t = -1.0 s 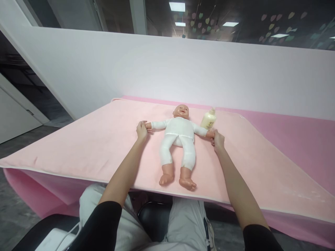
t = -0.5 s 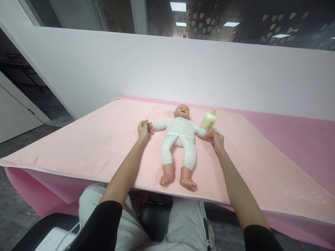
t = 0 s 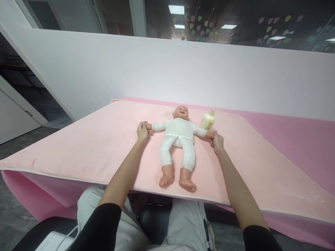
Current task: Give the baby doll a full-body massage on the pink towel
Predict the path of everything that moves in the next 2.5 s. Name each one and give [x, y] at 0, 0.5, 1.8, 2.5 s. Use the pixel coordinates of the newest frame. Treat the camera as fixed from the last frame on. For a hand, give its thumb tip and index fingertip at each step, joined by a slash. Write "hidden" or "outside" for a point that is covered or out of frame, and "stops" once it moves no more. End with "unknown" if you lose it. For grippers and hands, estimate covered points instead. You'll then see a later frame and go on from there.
right hand: [214, 131]/[212, 136] [214, 129]/[211, 135] [216, 135]/[218, 136] [214, 154]/[204, 153]

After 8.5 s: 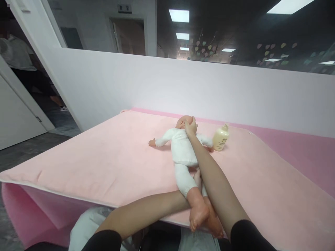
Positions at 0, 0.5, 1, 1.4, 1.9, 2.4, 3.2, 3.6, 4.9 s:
right hand: [185, 119]/[194, 117] [186, 123]/[193, 122] [191, 125]/[199, 126] [197, 142]/[195, 141] [202, 147]/[198, 146] [199, 148]/[197, 149] [192, 157]/[189, 157] [193, 157]/[189, 158] [190, 150]/[190, 147]

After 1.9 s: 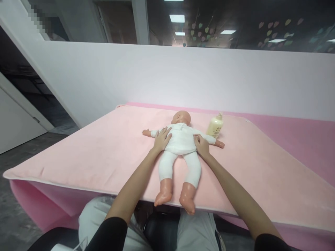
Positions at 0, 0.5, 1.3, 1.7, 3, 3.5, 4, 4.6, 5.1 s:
left hand: [171, 135]/[171, 129] [171, 134]/[171, 129] [170, 134]/[171, 130] [178, 138]/[180, 134] [179, 142]/[181, 141] [176, 134]/[177, 130] [178, 137]/[180, 134] [178, 136]/[180, 135] [183, 135]/[189, 133]
right hand: [196, 137]/[193, 137] [193, 138]/[192, 140] [186, 147]/[183, 147] [187, 147]/[184, 149] [185, 141]/[184, 138] [185, 137]/[184, 138] [185, 138]/[184, 137] [186, 136]/[184, 131] [187, 133]/[185, 132]

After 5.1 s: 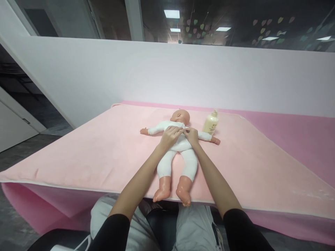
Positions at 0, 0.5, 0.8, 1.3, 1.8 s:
left hand: [180, 133]/[185, 130] [175, 128]/[175, 123] [173, 128]/[173, 127] [174, 128]/[174, 127] [164, 132]/[167, 130]
right hand: [183, 131]/[182, 130] [183, 131]/[181, 130] [185, 127]/[185, 122] [182, 128]/[183, 128] [188, 132]/[188, 129]

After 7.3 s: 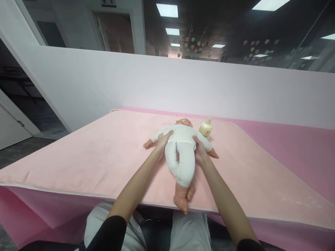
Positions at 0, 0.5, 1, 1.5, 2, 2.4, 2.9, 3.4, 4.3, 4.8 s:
baby doll with white body: [182, 141] [184, 141] [180, 143] [180, 144] [182, 145] [179, 146] stops

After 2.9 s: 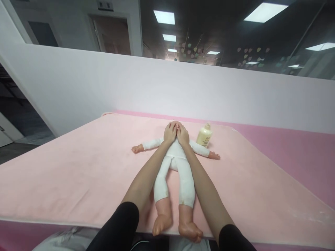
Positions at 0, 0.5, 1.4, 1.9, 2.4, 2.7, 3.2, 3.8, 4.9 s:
left hand: [176, 126]/[176, 121] [174, 125]/[174, 120] [175, 124]/[176, 121] [174, 123]/[175, 121] [173, 123]/[176, 121] [176, 133]/[176, 122] [177, 132]/[176, 122] [176, 130]/[174, 123] [202, 121]/[214, 126]
right hand: [179, 128]/[178, 123] [178, 124]/[179, 123] [181, 124]/[181, 122] [181, 124]/[181, 122] [180, 123]/[180, 121] [177, 133]/[178, 122] [178, 131]/[179, 123] [177, 131]/[178, 124] [215, 111]/[209, 116]

